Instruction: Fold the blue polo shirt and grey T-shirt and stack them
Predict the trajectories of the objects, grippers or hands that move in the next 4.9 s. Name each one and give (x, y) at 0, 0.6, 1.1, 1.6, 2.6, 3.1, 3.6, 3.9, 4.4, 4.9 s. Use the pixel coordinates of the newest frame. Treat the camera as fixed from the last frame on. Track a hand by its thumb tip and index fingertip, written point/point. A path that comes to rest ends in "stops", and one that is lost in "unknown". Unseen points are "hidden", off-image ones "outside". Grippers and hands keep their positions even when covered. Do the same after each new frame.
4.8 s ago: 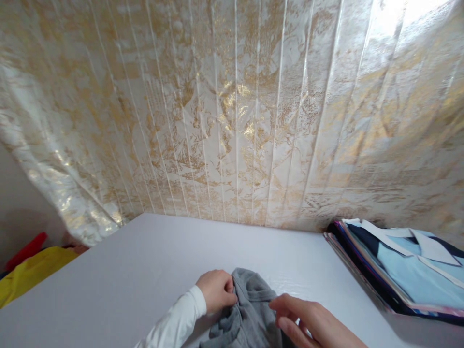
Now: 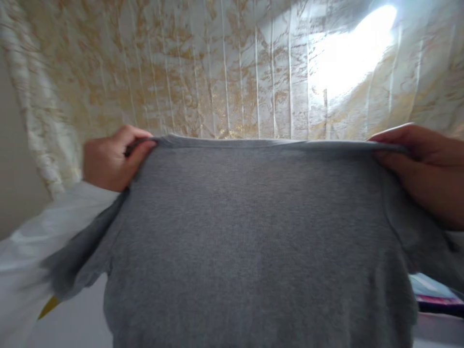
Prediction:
grey T-shirt: (261, 251) (242, 306) (246, 315) (251, 314) (249, 298) (250, 299) (250, 297) stops
left hand: (147, 146)/(144, 139) (225, 265)/(227, 254) (228, 267)/(229, 256) outside (196, 344)/(212, 330) (181, 331)/(196, 327) (192, 324)/(193, 327) (194, 308)/(196, 313) (192, 316)/(200, 315) (191, 318)/(200, 317)
right hand: (376, 155)/(362, 148) (266, 283)/(260, 269) (268, 286)/(267, 271) outside outside outside outside (308, 340)/outside (308, 328)/(306, 327) (306, 329)/(307, 334)

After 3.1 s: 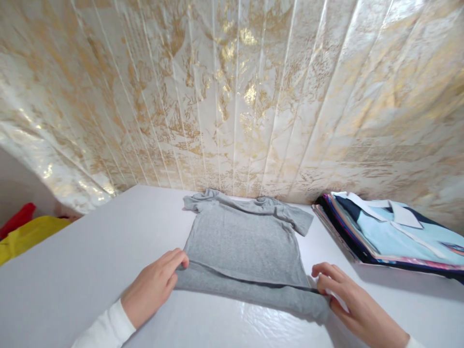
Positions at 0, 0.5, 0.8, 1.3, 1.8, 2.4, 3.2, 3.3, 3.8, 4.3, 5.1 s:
left hand: (171, 274)/(187, 271) (182, 268)/(184, 270) (182, 258)/(186, 260) (183, 261)/(191, 259) (181, 263)/(192, 261) (183, 262)/(196, 264) stops
right hand: (339, 308)/(323, 304) (313, 304)/(319, 308) (304, 291)/(307, 297) (302, 276)/(298, 274) (300, 278)/(298, 279) (300, 279)/(297, 279) (299, 279)/(297, 279) (299, 279)/(297, 279) (300, 279)/(297, 279) (359, 274)/(348, 265) (375, 273)/(363, 251)

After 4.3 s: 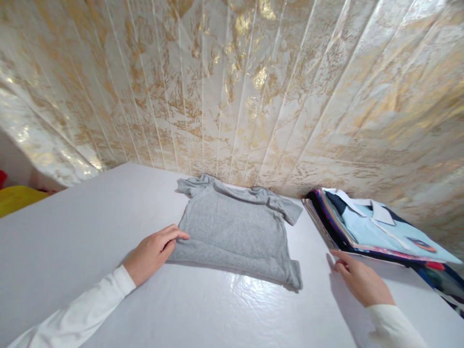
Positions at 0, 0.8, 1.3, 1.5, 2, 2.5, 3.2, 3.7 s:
left hand: (177, 240)/(189, 241) (177, 240)/(189, 241) (177, 240)/(189, 242) (176, 240)/(189, 241) (176, 240)/(188, 242) (177, 239)/(189, 241) (176, 240)/(189, 241) (180, 239)/(187, 232)
right hand: (336, 260)/(327, 252) (349, 259)/(342, 241) (353, 258)/(346, 239) (353, 258)/(347, 240) (354, 257)/(351, 247) (357, 255)/(358, 246) (358, 252)/(366, 242) (301, 260)/(300, 259)

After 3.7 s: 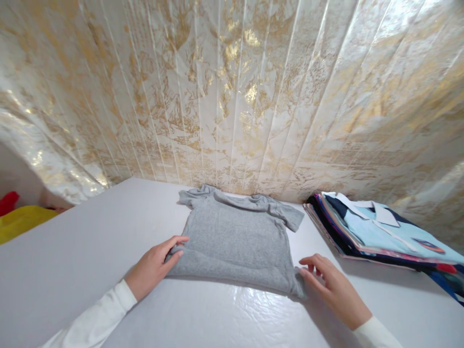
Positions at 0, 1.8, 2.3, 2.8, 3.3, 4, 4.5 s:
grey T-shirt: (238, 240) (252, 228) (266, 149) (242, 280) (240, 256) (240, 251) (240, 247)
left hand: (183, 251)/(190, 243) (116, 6)/(144, 49) unknown
right hand: (305, 267)/(304, 267) (404, 81)/(382, 97) outside/(432, 123) (327, 319)/(315, 322) (287, 232)/(291, 234) (261, 211)/(268, 203) (263, 213)/(268, 203)

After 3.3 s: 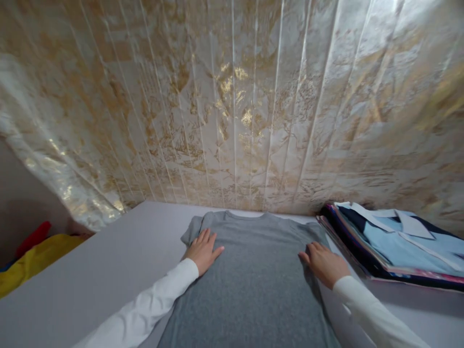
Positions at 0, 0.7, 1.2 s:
grey T-shirt: (252, 280) (252, 273) (252, 269)
left hand: (221, 246)/(216, 234) (230, 220)/(230, 213) (233, 222)/(232, 212)
right hand: (301, 250)/(305, 252) (271, 227)/(278, 217) (273, 230)/(277, 218)

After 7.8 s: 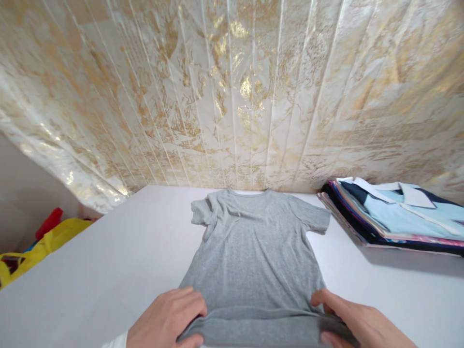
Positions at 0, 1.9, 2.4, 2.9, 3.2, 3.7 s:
grey T-shirt: (257, 261) hidden (256, 238) (259, 243) (259, 241) (256, 239)

